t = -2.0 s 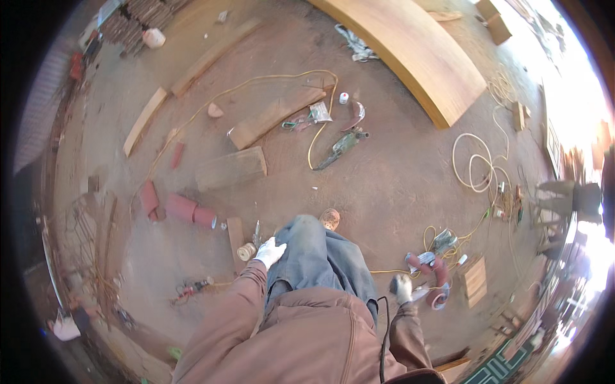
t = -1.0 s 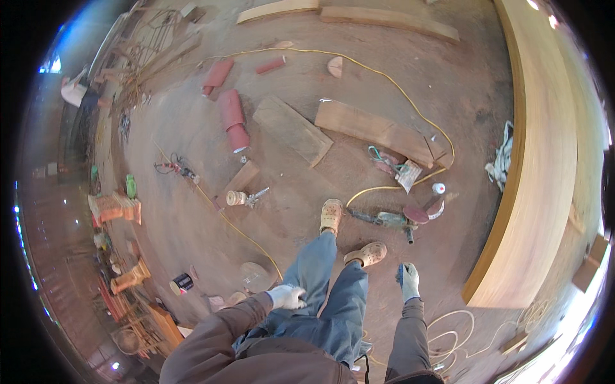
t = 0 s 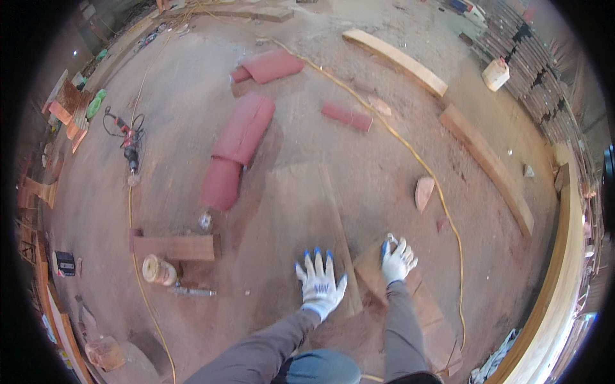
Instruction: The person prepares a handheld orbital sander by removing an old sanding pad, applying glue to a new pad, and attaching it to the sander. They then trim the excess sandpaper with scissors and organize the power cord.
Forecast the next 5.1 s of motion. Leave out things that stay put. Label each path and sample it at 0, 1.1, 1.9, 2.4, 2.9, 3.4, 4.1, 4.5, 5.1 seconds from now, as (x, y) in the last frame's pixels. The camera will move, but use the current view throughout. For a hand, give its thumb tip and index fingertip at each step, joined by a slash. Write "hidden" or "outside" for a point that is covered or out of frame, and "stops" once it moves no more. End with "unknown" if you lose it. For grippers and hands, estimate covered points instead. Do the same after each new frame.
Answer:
small curled red sandpaper sheet: (347, 116) (359, 130) (352, 265) (368, 356) (361, 331) (341, 303) (332, 290) (350, 328) outside
wide wooden plank with saw cuts: (418, 307) (418, 307) (418, 307) (418, 307) (418, 307) (408, 291) (371, 234) stops
left hand: (345, 277)/(326, 253) (358, 143)/(351, 127) (329, 239)/(346, 234) (379, 342)/(380, 327) (387, 328)/(378, 322) (340, 277)/(345, 268) (336, 270)/(336, 256) (368, 314)/(376, 300) outside
right hand: (386, 245)/(403, 240) (375, 247)/(395, 243) (383, 237)/(394, 234) (399, 358)/(389, 352) (431, 359)/(425, 356) (438, 354)/(432, 354) (414, 340)/(416, 341) outside outside

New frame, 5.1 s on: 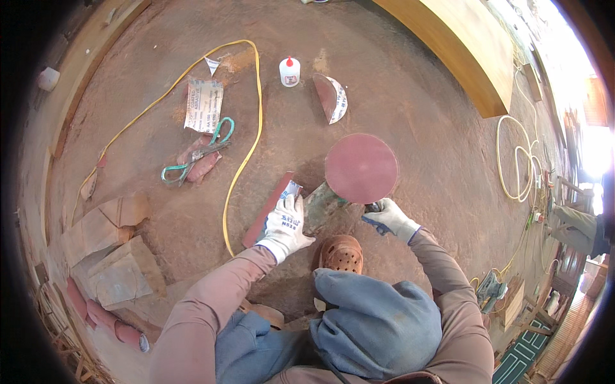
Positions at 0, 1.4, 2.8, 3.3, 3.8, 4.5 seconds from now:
small curled red sandpaper sheet: (270, 207) (223, 179) (239, 175) (236, 167) (245, 151) (252, 154)
green electric disc sander: (325, 204) (274, 190) (285, 179) (280, 169) (281, 173) (279, 177)
worn red sanding disc with printed backing: (361, 168) (293, 150) (292, 147) (292, 138) (287, 145) (297, 148)
left hand: (314, 239)/(295, 193) (261, 218)/(253, 173) (290, 205)/(273, 169) (291, 189)/(272, 156) (296, 175)/(271, 141) (301, 172)/(284, 143)
right hand: (363, 215)/(370, 214) (304, 143)/(308, 139) (299, 131)/(300, 133) (307, 135)/(302, 133) (293, 141)/(295, 140) (317, 145)/(316, 146)

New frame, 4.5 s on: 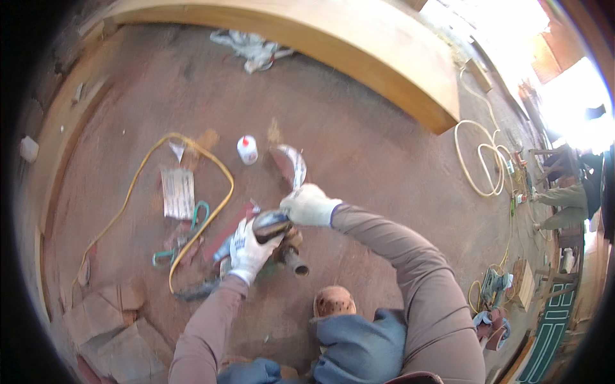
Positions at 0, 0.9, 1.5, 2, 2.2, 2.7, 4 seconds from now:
small curled red sandpaper sheet: (234, 231) (230, 222) (256, 213) (267, 212) (273, 218) (275, 223) (290, 222)
green electric disc sander: (261, 248) (258, 255) (250, 262) (248, 258) (252, 260) (254, 260) (262, 264)
worn red sanding disc with printed backing: (272, 220) (280, 206) (283, 194) (296, 202) (304, 205) (317, 229) (316, 209)
left hand: (280, 240)/(260, 216) (286, 241)/(252, 207) (292, 237)/(288, 222) (290, 238)/(295, 225) (297, 241)/(305, 229) (305, 249)/(308, 233) (314, 254)/(321, 244)
right hand: (290, 213)/(289, 213) (286, 195)/(294, 198) (302, 195)/(305, 197) (313, 212)/(317, 213) (321, 215)/(322, 213) (321, 224)/(317, 222) (318, 181)/(323, 185)

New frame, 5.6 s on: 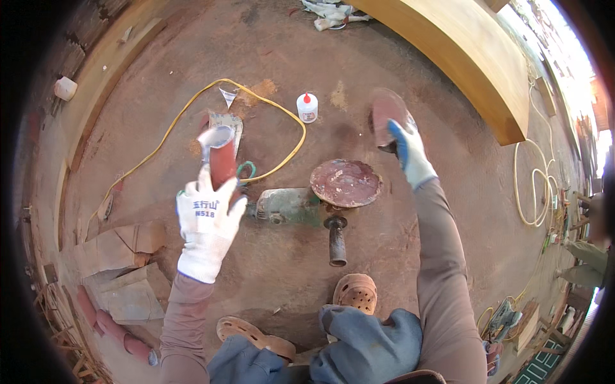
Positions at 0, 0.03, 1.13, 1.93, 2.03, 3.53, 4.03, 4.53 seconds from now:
small curled red sandpaper sheet: (221, 158) (216, 152) hidden hidden hidden (220, 133) stops
green electric disc sander: (293, 205) (293, 205) hidden (336, 182) (338, 183) (329, 227) (332, 221) (335, 223)
worn red sanding disc with printed backing: (389, 117) (397, 120) (386, 186) (468, 224) (480, 226) (420, 238) (419, 187) (359, 181)
left hand: (247, 204)/(239, 176) (244, 201)/(235, 172) (361, 185)/(362, 153) (249, 195)/(245, 165) (245, 191)/(243, 164) (315, 272)/(310, 275) (324, 271)/(319, 270) (329, 271)/(324, 270)
right hand: (385, 123)/(381, 120) (400, 123)/(393, 120) (373, 204)/(374, 160) (486, 220)/(463, 206) (492, 221)/(471, 208) (424, 235)/(427, 224) (416, 198)/(419, 185) (369, 192)/(363, 182)

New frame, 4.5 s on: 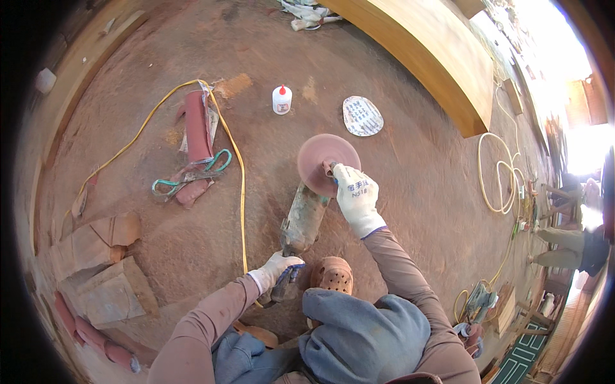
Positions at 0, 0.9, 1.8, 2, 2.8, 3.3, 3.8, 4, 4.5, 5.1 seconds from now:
green electric disc sander: (307, 214) (309, 214) (309, 216) (309, 216) (318, 214) (318, 208) (314, 211) stops
worn red sanding disc with printed backing: (331, 170) (335, 166) (338, 168) (334, 169) (359, 173) (347, 189) (357, 187) (387, 188) (372, 179) (339, 168)
left hand: (304, 260)/(299, 261) (309, 260)/(304, 261) (310, 260)/(306, 262) (309, 261)/(306, 262) (314, 252)/(310, 256) (315, 256)/(313, 256) (313, 256)/(311, 255) (312, 255)/(311, 256) (311, 255)/(310, 257) (316, 255)/(314, 254)
right hand: (340, 181)/(334, 171) (349, 176)/(343, 168) (353, 176)/(348, 168) (352, 176)/(348, 170) (363, 179)/(366, 172) (356, 193)/(355, 188) (376, 194)/(373, 180) (387, 199)/(389, 184) (381, 184)/(388, 167) (350, 188)/(344, 177)

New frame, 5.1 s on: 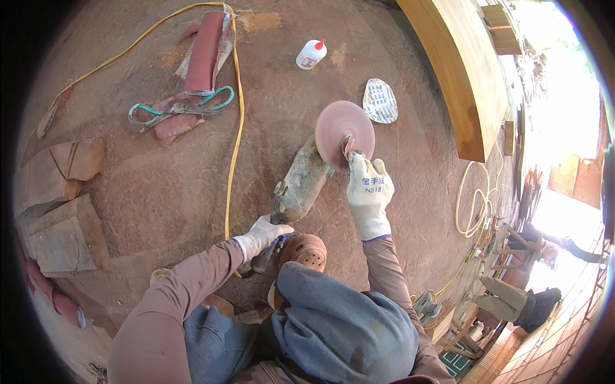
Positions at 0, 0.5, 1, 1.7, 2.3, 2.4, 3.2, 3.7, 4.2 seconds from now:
worn red sanding disc with printed backing: (350, 147) (345, 138) (341, 133) (347, 137) (353, 161) (349, 162) (371, 177) (362, 172) (355, 182)
left hand: (293, 228)/(290, 227) (297, 235)/(282, 217) (299, 237)/(277, 212) (298, 236)/(278, 214) (298, 235)/(274, 211) (299, 235)/(275, 211) (300, 236)/(270, 211) (282, 225)/(251, 206) (217, 76)/(201, 55)
right hand: (355, 171)/(352, 158) (353, 161)/(350, 151) (351, 156)/(347, 147) (354, 161)/(350, 153) (353, 180)/(352, 171) (352, 183)/(350, 173) (365, 181)/(363, 182) (358, 187)/(362, 177) (349, 187)/(354, 181)

